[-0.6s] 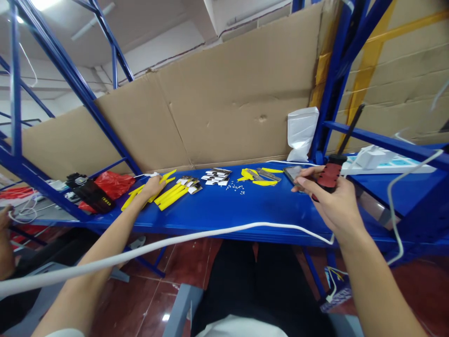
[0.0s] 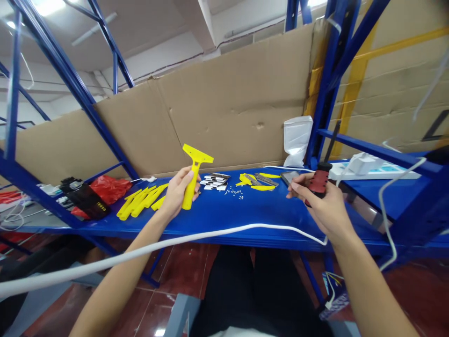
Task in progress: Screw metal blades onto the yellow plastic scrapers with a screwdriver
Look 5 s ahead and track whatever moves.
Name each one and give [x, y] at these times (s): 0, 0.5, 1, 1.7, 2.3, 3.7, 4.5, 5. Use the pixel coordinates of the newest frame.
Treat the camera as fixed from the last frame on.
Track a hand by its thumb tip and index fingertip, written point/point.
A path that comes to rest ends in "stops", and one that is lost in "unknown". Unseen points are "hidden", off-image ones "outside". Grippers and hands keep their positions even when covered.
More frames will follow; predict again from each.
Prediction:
red and black screwdriver: [321, 178] [299, 182] [305, 178] [308, 177] [291, 184] [285, 168] [263, 178] [265, 173]
yellow plastic scraper body: [192, 180] [250, 191] [287, 173] [289, 171] [276, 183] [265, 212] [263, 224] [264, 224]
thin metal blade: hidden hidden hidden hidden [254, 161] [265, 188] [264, 201] [264, 201]
left hand: [196, 172]/[197, 170] [254, 177]/[251, 182] [266, 174]/[270, 174] [261, 178]/[264, 180] [252, 165]/[251, 168] [263, 188]/[263, 186] [265, 200]/[263, 199] [267, 201]/[264, 199]
right hand: [289, 183]/[295, 183] [279, 186]/[281, 185] [284, 182]/[288, 174] [288, 180]/[291, 174] [275, 191]/[279, 184] [273, 175]/[284, 173] [258, 188]/[260, 182] [261, 181]/[263, 176]

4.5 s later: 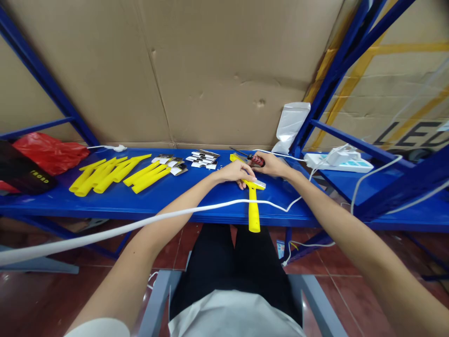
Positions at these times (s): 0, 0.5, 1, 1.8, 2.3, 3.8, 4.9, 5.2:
red and black screwdriver: [256, 160] [259, 155] [260, 155] [306, 133] [304, 133] [266, 151] [265, 152] [261, 150]
yellow plastic scraper body: [253, 204] [254, 204] [253, 204] [258, 194] [259, 193] [266, 181] [270, 176] [268, 175]
thin metal blade: [257, 183] [257, 183] [257, 183] [259, 169] [258, 168] [250, 159] hidden hidden
yellow plastic clamp strip: hidden hidden hidden [283, 136] [280, 137] [251, 157] stops
left hand: [259, 182]/[255, 180] [261, 182]/[256, 180] [259, 182]/[256, 180] [255, 169]/[255, 168] [255, 168]/[254, 167] [249, 152]/[252, 160] [249, 165]/[250, 162] [248, 161]/[248, 157]
right hand: [251, 169]/[252, 163] [253, 163]/[256, 158] [251, 163]/[257, 158] [286, 137]/[298, 134] [282, 139]/[296, 134] [252, 162]/[259, 154] [256, 153]/[261, 156] [253, 154]/[253, 156]

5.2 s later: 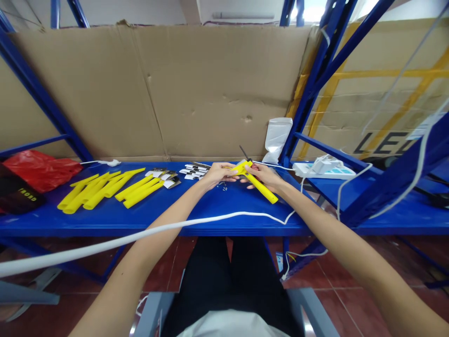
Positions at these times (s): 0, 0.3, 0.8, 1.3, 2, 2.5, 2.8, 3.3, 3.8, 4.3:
red and black screwdriver: [250, 162] [253, 163] [253, 163] [247, 157] [247, 156] [244, 155] [244, 155] [243, 154] [244, 154] [247, 155]
left hand: [239, 173]/[239, 169] [243, 172]/[241, 166] [245, 171]/[245, 162] [243, 164]/[242, 164] [242, 166]/[243, 161] [241, 164]/[239, 161] [243, 167]/[240, 161] [243, 167]/[241, 163] [243, 164]/[243, 161] [242, 167]/[246, 162]

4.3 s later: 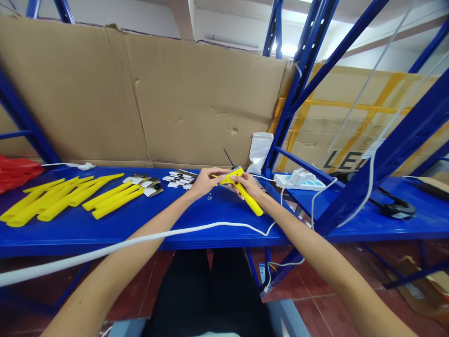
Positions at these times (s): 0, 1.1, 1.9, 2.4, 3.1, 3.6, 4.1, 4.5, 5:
red and black screwdriver: [232, 165] [237, 164] [249, 160] [264, 178] [247, 186] [247, 187] [247, 188] [247, 188] [258, 196]
yellow plastic scraper body: [246, 196] [246, 192] [248, 188] [260, 212] [250, 221] [250, 222] [250, 223] [251, 224] [252, 219]
thin metal blade: [234, 169] [235, 167] [240, 163] [256, 179] [240, 190] [240, 191] [245, 191] stops
yellow plastic clamp strip: [232, 175] [235, 171] [241, 167] [256, 183] [241, 194] [240, 195] [244, 196] stops
left hand: [227, 177]/[231, 172] [228, 175]/[229, 169] [213, 173]/[213, 173] [212, 199]/[212, 196] [208, 198]/[211, 196] [213, 199]/[213, 198] [234, 202]/[233, 199] [236, 198]/[233, 195] [236, 197]/[231, 190]
right hand: [229, 178]/[231, 177] [232, 172]/[237, 176] [239, 165]/[244, 172] [252, 183]/[256, 191] [237, 196]/[240, 201] [236, 197]/[239, 201] [237, 198]/[237, 200] [238, 198]/[236, 198] [241, 194]/[244, 192]

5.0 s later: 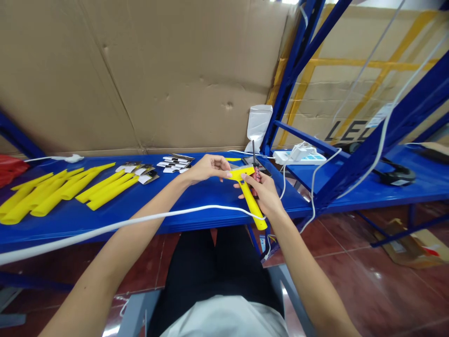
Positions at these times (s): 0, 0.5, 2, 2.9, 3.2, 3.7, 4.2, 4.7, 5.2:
red and black screwdriver: [257, 174] [258, 172] [266, 172] [262, 176] [255, 177] [250, 179] [249, 180] [246, 181] [261, 175]
yellow plastic clamp strip: [241, 172] [242, 172] [249, 169] [244, 170] [237, 175] [233, 182] [233, 184] [230, 184] [244, 168]
left hand: [233, 177]/[229, 171] [232, 173]/[232, 169] [206, 180]/[206, 178] [213, 162]/[211, 162] [224, 162]/[222, 160] [240, 177]/[237, 175] [243, 181]/[239, 177] [241, 183]/[239, 174] [223, 148]/[221, 148]
right hand: [239, 174]/[242, 172] [241, 174]/[246, 174] [245, 173]/[254, 172] [242, 176]/[247, 171] [236, 178]/[240, 174] [230, 186]/[235, 179] [229, 187]/[234, 178] [229, 188]/[233, 179] [244, 171]/[247, 170]

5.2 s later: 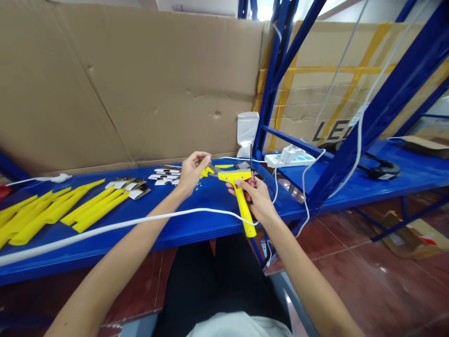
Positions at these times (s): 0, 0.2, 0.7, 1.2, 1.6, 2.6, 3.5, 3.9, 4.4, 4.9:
red and black screwdriver: [252, 181] [257, 178] [266, 174] [258, 178] [254, 175] [226, 183] [231, 174] [230, 179] [230, 185] [232, 186]
yellow plastic scraper body: [243, 203] [245, 201] [246, 179] [233, 182] [175, 214] [165, 218] stops
thin metal blade: [234, 171] [239, 168] [220, 170] [200, 173] [180, 175] [173, 179] [173, 178] hidden hidden hidden
yellow plastic clamp strip: [234, 175] [238, 173] [246, 168] [236, 170] [179, 181] [174, 184] [173, 183] [180, 190] [184, 191] [184, 192]
left hand: [212, 157]/[211, 157] [220, 163]/[219, 159] [249, 196]/[255, 168] [237, 195]/[240, 173] [187, 198]/[175, 187] [174, 202]/[166, 189] [174, 200]/[166, 186] [172, 199]/[173, 187] stops
right hand: [234, 179]/[238, 177] [239, 176]/[241, 173] [247, 171]/[251, 172] [237, 179]/[245, 176] [245, 177]/[253, 179] [227, 187]/[221, 178] [234, 180]/[233, 169] [233, 184]/[233, 174] [230, 190]/[233, 182] [232, 191]/[234, 183]

